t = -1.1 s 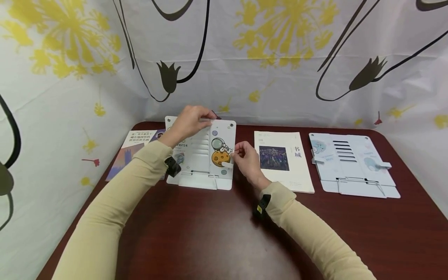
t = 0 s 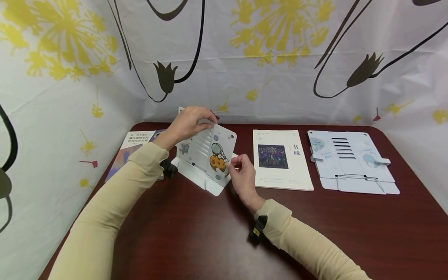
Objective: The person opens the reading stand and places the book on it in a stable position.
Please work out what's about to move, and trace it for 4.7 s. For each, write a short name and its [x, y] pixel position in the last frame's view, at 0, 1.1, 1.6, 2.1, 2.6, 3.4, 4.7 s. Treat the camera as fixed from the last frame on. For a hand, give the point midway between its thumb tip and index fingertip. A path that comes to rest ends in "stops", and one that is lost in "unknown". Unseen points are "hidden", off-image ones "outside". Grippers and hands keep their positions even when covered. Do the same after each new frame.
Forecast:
white reading stand with astronaut cartoon: [202, 152] [194, 159] [192, 161] [193, 161] [193, 161] [195, 161] [199, 161]
left hand: [218, 125] [196, 141] [191, 143] [190, 144] [191, 144] [199, 141] [216, 137]
right hand: [233, 163] [213, 170] [208, 173] [209, 170] [211, 163] [216, 157] [218, 155]

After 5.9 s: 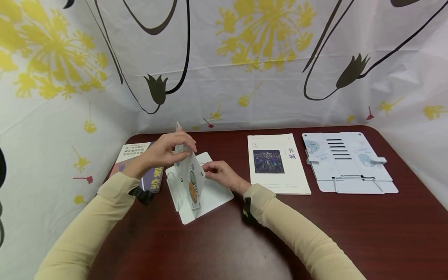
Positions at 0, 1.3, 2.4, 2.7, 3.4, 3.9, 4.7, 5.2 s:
left hand: [196, 153] [202, 155] [199, 160] [201, 161] [202, 162] [205, 163] [206, 163] [204, 151]
right hand: [205, 174] [202, 178] [198, 182] [200, 183] [202, 185] [203, 184] [210, 186] [198, 207]

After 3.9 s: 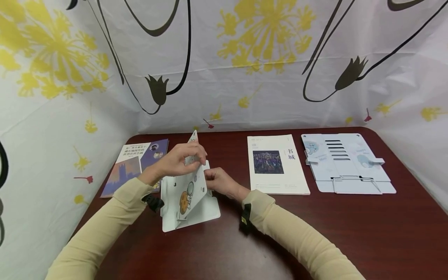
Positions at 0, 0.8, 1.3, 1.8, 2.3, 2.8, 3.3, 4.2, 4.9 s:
white reading stand with astronaut cartoon: [189, 183] [189, 184] [188, 182] [191, 172] [197, 164] [196, 157] stops
purple and white Monet book: [135, 166] [135, 166] [135, 166] [135, 166] [135, 166] [135, 166] [135, 166] [126, 164] [114, 159]
left hand: [205, 164] [207, 163] [204, 151] [187, 145] [177, 145] [171, 149] [144, 150] unknown
right hand: [203, 184] [210, 186] [199, 207] [214, 191] [229, 164] [233, 146] [210, 155] [161, 174] [157, 165]

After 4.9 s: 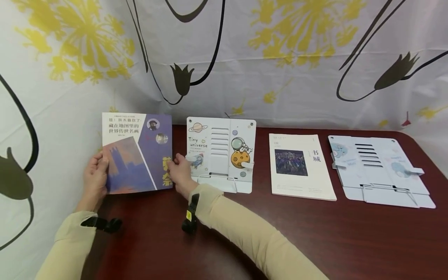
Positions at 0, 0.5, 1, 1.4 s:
purple and white Monet book: [139, 152] [135, 157] [167, 131] [204, 113]
left hand: [111, 155] [109, 159] [142, 133] [175, 117]
right hand: [176, 158] [169, 151] [203, 126] [239, 113]

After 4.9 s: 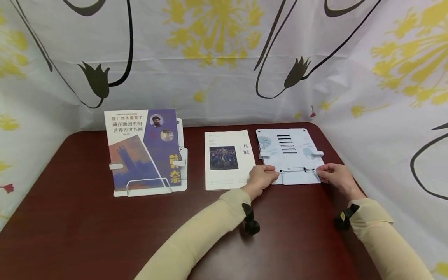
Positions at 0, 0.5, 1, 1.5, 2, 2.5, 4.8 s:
pale blue reading stand: [290, 156] [290, 155] [290, 155] [290, 155] [290, 155] [291, 155] [299, 149]
left hand: [281, 171] [288, 175] [290, 176] [291, 179] [293, 181] [291, 180] [275, 119]
right hand: [321, 171] [319, 174] [322, 175] [324, 177] [327, 180] [327, 179] [334, 145]

